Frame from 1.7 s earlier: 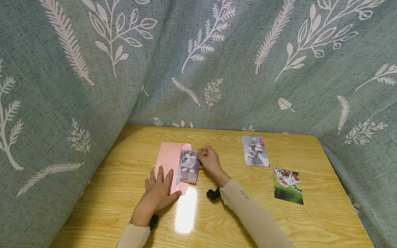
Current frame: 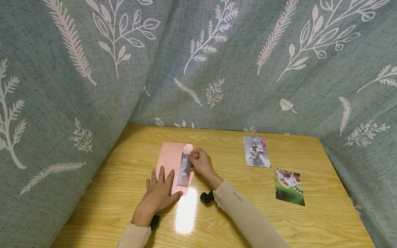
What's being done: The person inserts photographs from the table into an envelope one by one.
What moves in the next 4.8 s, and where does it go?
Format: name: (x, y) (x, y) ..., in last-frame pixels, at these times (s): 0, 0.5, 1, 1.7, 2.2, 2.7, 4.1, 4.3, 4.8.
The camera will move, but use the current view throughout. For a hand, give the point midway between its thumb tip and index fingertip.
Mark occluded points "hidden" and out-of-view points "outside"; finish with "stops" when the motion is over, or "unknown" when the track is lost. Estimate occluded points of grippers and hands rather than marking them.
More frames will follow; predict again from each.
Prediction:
right hand: (185, 156) (188, 163) (187, 165) (183, 163) (180, 163) (179, 163) (228, 143) (238, 139) (253, 136)

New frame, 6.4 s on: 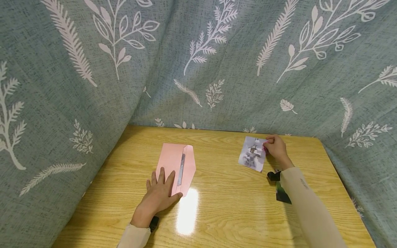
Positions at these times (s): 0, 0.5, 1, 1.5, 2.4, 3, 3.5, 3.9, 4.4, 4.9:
lavender-gray photograph with pink spot: (253, 154) (249, 154) (238, 157) (225, 161) (204, 162) (196, 166) (192, 170) (188, 171) (185, 172) (184, 172)
right hand: (259, 140) (257, 140) (246, 142) (232, 144) (211, 145) (203, 150) (198, 153) (194, 154) (190, 154) (186, 154)

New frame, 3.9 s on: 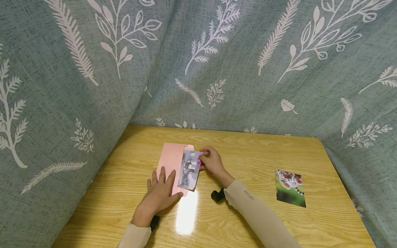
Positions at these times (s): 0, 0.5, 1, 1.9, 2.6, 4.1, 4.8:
right hand: (194, 153) (191, 154) (187, 153) (184, 153) (189, 156) (184, 164) (180, 164)

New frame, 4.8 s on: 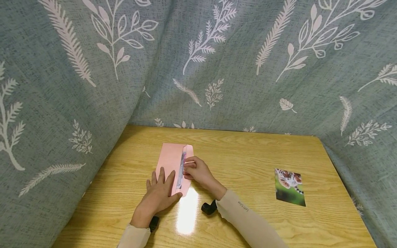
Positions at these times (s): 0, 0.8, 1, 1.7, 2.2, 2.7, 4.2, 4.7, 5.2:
right hand: (179, 164) (179, 165) (182, 166) (211, 164) (230, 168) (255, 166) (297, 177) (297, 177) (293, 173)

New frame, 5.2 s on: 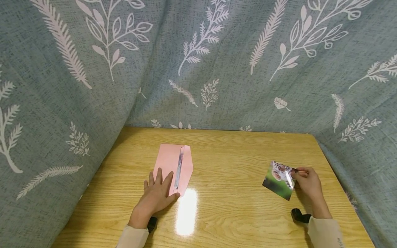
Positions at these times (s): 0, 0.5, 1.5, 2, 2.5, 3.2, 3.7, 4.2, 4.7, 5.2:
tiger cub photograph: (280, 180) (264, 174) (234, 169) (226, 168) (218, 166) (205, 164) (198, 164) (194, 165) (192, 167) (190, 169)
right hand: (288, 170) (271, 163) (240, 157) (233, 155) (225, 153) (211, 152) (206, 152) (202, 154) (199, 156) (195, 156)

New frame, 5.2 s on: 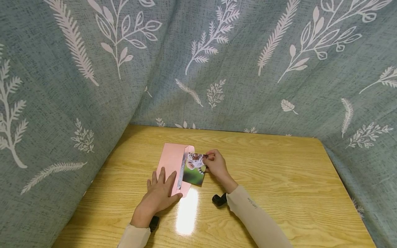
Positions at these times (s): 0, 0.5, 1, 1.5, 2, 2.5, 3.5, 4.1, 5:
tiger cub photograph: (194, 169) (192, 169) (190, 169) (188, 169) (187, 169) stops
right hand: (199, 156) (195, 155) (191, 155) (186, 155) (184, 155) (186, 155) (188, 165) (186, 164) (181, 164)

